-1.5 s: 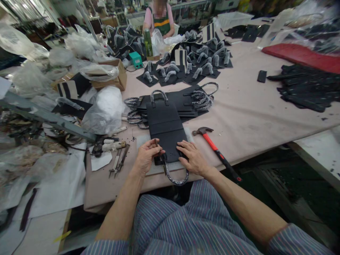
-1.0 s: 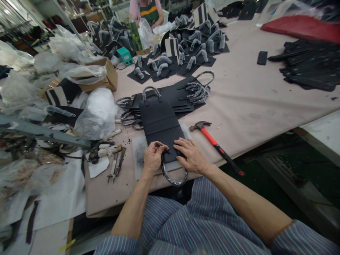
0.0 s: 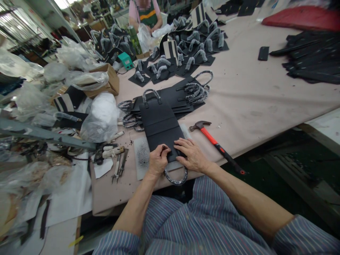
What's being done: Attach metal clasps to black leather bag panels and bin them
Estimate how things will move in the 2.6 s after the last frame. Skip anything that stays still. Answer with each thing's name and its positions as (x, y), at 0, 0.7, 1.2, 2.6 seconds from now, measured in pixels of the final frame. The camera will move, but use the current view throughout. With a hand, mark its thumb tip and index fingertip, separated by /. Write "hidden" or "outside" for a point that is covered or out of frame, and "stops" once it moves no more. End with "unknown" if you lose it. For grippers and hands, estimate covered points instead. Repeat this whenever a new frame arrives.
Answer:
claw hammer with red and black handle: (217, 146) (216, 147) (198, 158) (218, 146)
right hand: (178, 157)/(173, 148) (208, 146)/(210, 145) (198, 159)/(208, 163) (187, 153)/(180, 144)

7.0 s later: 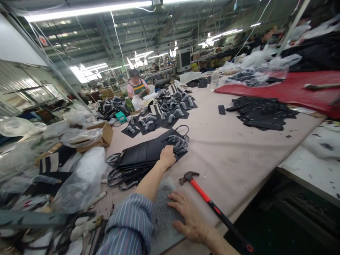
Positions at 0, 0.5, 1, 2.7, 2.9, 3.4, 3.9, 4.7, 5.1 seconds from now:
black leather bag panel with handles: (144, 152) (146, 154) (140, 196) (183, 163) (145, 174) (148, 185) stops
left hand: (174, 155)/(174, 148) (163, 152)/(166, 152) outside (141, 243)/(147, 248) (140, 219)/(138, 219) (138, 226)/(135, 215) (139, 239)/(139, 236) outside outside
right hand: (173, 226)/(167, 206) (174, 223)/(168, 205) (176, 220)/(169, 204) (171, 161)/(171, 146) (156, 170)/(160, 158) (173, 234)/(167, 219) (170, 231)/(169, 214) (170, 230)/(167, 216) (170, 229)/(166, 214)

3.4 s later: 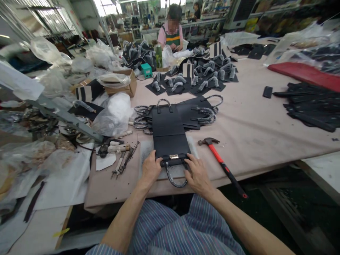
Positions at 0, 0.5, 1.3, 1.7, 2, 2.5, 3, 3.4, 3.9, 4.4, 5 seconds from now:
thick metal punch tool: (118, 164) (118, 164) (119, 164) (111, 163) (132, 152) (150, 155) (151, 156) (154, 156) (150, 157) (153, 157) (158, 154)
left hand: (159, 158)/(157, 151) (160, 164)/(160, 163) (120, 169)/(118, 168) (117, 167)/(112, 167) (141, 156)/(139, 153) (156, 158)/(155, 156) (158, 159)/(156, 156) (158, 159)/(158, 156) (157, 159)/(156, 158) (158, 159)/(158, 157) (160, 159)/(162, 156)

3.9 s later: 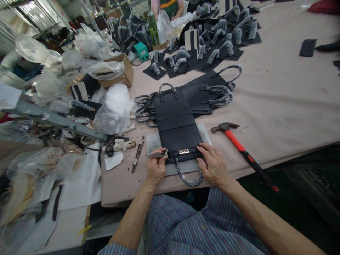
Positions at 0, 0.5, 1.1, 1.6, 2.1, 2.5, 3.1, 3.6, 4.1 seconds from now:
claw hammer with red and black handle: (243, 150) (243, 150) (243, 150) (243, 149) (240, 148) (240, 148) (237, 155) (236, 150) (211, 152)
thick metal punch tool: (157, 154) (159, 154) (165, 150) (166, 150) (161, 153) (161, 152) (162, 151) (165, 151) (168, 152)
left hand: (164, 155)/(163, 155) (166, 156)/(165, 154) (168, 155)/(170, 152) (168, 155)/(170, 151) (166, 155)/(167, 154) (167, 155)/(167, 154) (166, 155)/(168, 152) (168, 156)/(170, 153) (168, 156)/(171, 154)
right hand: (199, 159)/(196, 148) (199, 158)/(197, 148) (199, 159)/(196, 148) (236, 149)/(240, 141) (238, 151)/(241, 147) (239, 152)/(241, 148) (230, 157)/(234, 157) (230, 147)/(233, 153) (205, 156)/(219, 162)

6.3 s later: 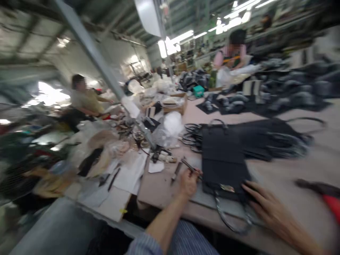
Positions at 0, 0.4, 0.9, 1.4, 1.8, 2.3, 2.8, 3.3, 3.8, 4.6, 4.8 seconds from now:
claw hammer with red and black handle: (330, 209) (330, 209) (330, 209) (330, 209) (330, 209) (330, 209) (330, 209) (330, 209) (330, 209) outside outside
thick metal punch tool: (190, 167) (223, 177) (241, 180) (246, 182) (248, 184) (250, 185) (249, 186) (251, 186) (257, 188) stops
left hand: (201, 172)/(202, 173) (229, 185)/(229, 181) (245, 189)/(246, 185) (249, 191)/(249, 188) (251, 192)/(251, 189) (250, 193)/(252, 191) (249, 192)/(252, 191) (249, 191)/(253, 190) (250, 192)/(254, 191) (250, 194)/(257, 194) (250, 194)/(256, 194)
right hand: (252, 202)/(242, 187) (260, 206)/(255, 190) (263, 206)/(258, 193) (266, 207)/(257, 202) (266, 207)/(257, 202) (266, 207)/(257, 201) (266, 207)/(258, 201) (266, 207)/(258, 202) (265, 207)/(256, 201) outside outside

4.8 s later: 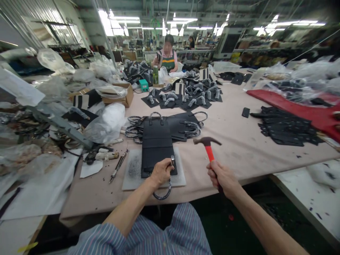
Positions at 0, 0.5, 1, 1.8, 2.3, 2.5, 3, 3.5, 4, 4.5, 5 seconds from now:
claw hammer with red and black handle: (214, 167) (249, 143) (204, 168) stops
thick metal punch tool: (173, 161) (172, 159) (172, 161) (172, 162) (133, 151) (105, 158) (112, 165) (114, 163) (109, 171) stops
left hand: (172, 167)/(175, 166) (172, 167)/(174, 165) (171, 167)/(174, 165) (172, 165)/(174, 164) (139, 156)/(138, 159) (112, 163)/(110, 170) (110, 173)/(107, 175) (112, 169)/(110, 171) (148, 170)/(149, 172) (152, 171)/(154, 172) (145, 175)/(149, 175)
right hand: (212, 160)/(210, 167) (216, 155)/(217, 162) (202, 168)/(211, 176) (177, 172)/(173, 162) (177, 173)/(173, 163) (176, 173)/(173, 163) (176, 173)/(173, 163) (176, 173)/(173, 163) (174, 168)/(170, 168) (170, 168)/(168, 169) (175, 171)/(169, 174)

